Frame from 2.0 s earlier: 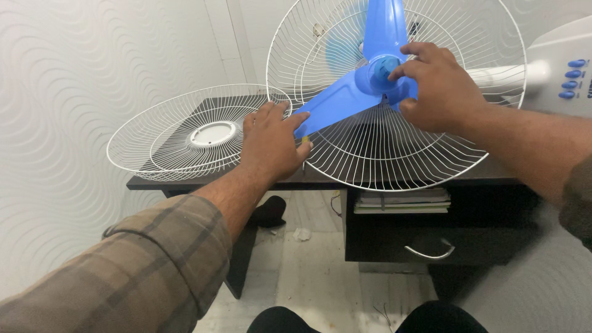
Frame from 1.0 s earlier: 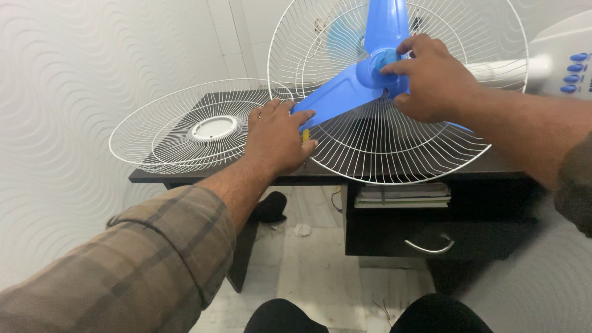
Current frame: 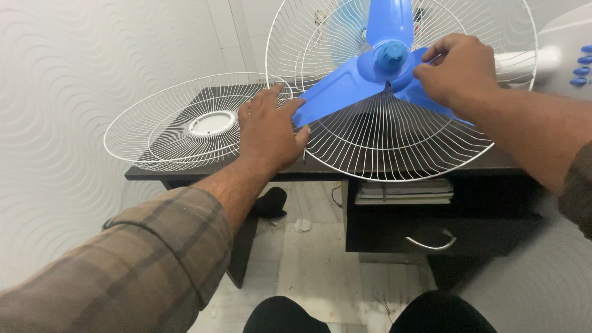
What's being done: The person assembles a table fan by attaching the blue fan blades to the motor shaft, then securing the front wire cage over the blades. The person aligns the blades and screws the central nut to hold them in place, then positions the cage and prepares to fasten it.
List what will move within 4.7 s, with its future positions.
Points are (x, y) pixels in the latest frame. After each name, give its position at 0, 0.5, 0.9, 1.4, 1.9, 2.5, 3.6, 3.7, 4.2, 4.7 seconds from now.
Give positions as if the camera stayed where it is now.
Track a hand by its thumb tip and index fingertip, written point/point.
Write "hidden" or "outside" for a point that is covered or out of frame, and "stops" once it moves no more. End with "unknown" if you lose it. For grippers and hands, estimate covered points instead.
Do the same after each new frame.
left hand: (307, 131)/(299, 100) (368, 97)/(355, 63) (361, 55)/(364, 58) (359, 44)/(365, 45) (284, 113)/(246, 99) (308, 127)/(307, 138) (298, 119)/(305, 134) stops
right hand: (421, 72)/(427, 64) (431, 55)/(437, 28) (436, 48)/(427, 34) (414, 61)/(418, 33) (399, 61)/(392, 50) (396, 71)/(389, 55) (393, 73)/(392, 55) (392, 73)/(393, 55) (392, 74)/(391, 50) (391, 73)/(388, 58)

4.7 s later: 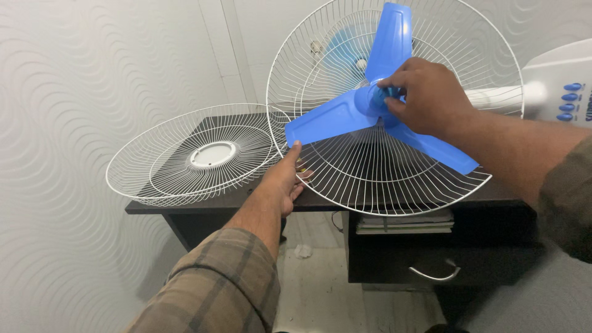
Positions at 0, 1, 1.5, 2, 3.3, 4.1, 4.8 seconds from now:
right hand: (387, 100)/(383, 87) (386, 99)/(389, 81) (389, 98)/(390, 81) (388, 100)/(399, 73) (390, 94)/(389, 71) (386, 91)/(398, 73) (385, 98)/(405, 63)

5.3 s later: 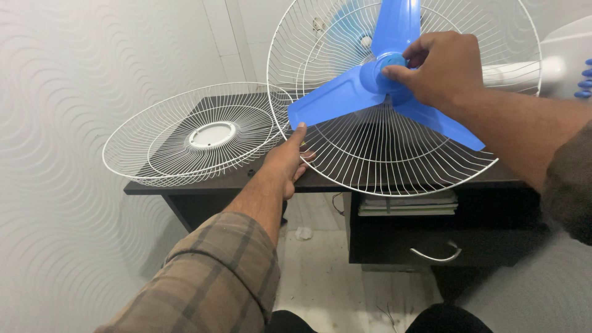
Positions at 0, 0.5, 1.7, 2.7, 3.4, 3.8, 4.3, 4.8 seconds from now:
right hand: (389, 73)/(409, 56) (391, 75)/(405, 45) (395, 79)/(412, 41) (396, 69)/(400, 53) (401, 71)/(397, 50) (393, 73)/(406, 51) (398, 74)/(404, 54) (397, 74)/(403, 56)

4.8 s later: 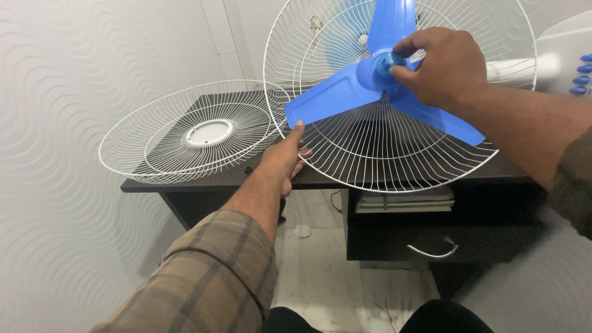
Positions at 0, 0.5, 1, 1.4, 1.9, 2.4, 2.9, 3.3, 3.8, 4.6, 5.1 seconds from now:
left hand: (299, 124)/(304, 144) (300, 125)/(305, 143) (300, 124)/(306, 143) (299, 123)/(304, 143) (297, 132)/(273, 137) (304, 132)/(302, 85) (296, 139)/(289, 92) (297, 142)/(290, 93) (296, 141)/(290, 93) (385, 102)/(343, 53) (373, 121)/(358, 62)
right hand: (394, 72)/(401, 54) (398, 80)/(415, 35) (394, 74)/(410, 34) (397, 87)/(429, 36) (406, 107)/(429, 52) (405, 114)/(413, 43) (408, 121)/(406, 49) (407, 120)/(407, 59) (408, 122)/(417, 50) (411, 92)/(431, 36) (417, 99)/(416, 44)

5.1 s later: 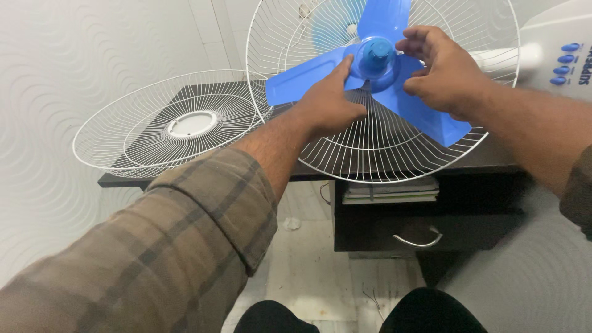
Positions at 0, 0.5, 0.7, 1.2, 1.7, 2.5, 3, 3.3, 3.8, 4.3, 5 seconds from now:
left hand: (362, 111)/(346, 50) (366, 115)/(364, 52) (367, 117)/(364, 51) (367, 119)/(360, 56) (370, 118)/(364, 57) (372, 116)/(362, 53) (374, 120)/(367, 51) (376, 118)/(371, 49) (380, 103)/(359, 49) (382, 88)/(364, 52) (381, 76)/(362, 48)
right hand: (406, 88)/(405, 32) (409, 93)/(400, 37) (409, 95)/(395, 46) (409, 94)/(402, 39) (408, 91)/(398, 43) (404, 98)/(397, 52) (406, 96)/(404, 40) (407, 94)/(398, 47) stops

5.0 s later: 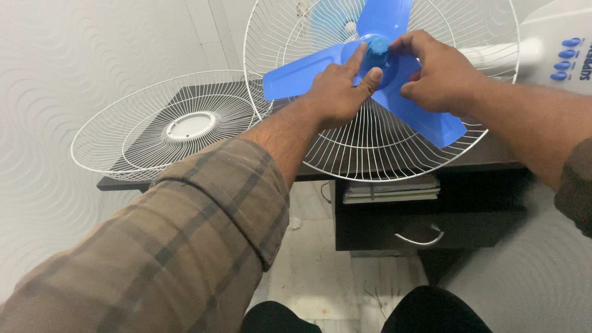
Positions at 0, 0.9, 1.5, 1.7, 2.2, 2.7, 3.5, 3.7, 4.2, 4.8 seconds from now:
left hand: (379, 73)/(359, 44) (375, 72)/(367, 54) (373, 72)/(367, 64) (373, 72)/(352, 49) (371, 76)/(356, 55) (370, 77)/(363, 68) (379, 76)/(364, 57) (378, 81)/(362, 74) (387, 77)/(359, 47) (388, 87)/(366, 80)

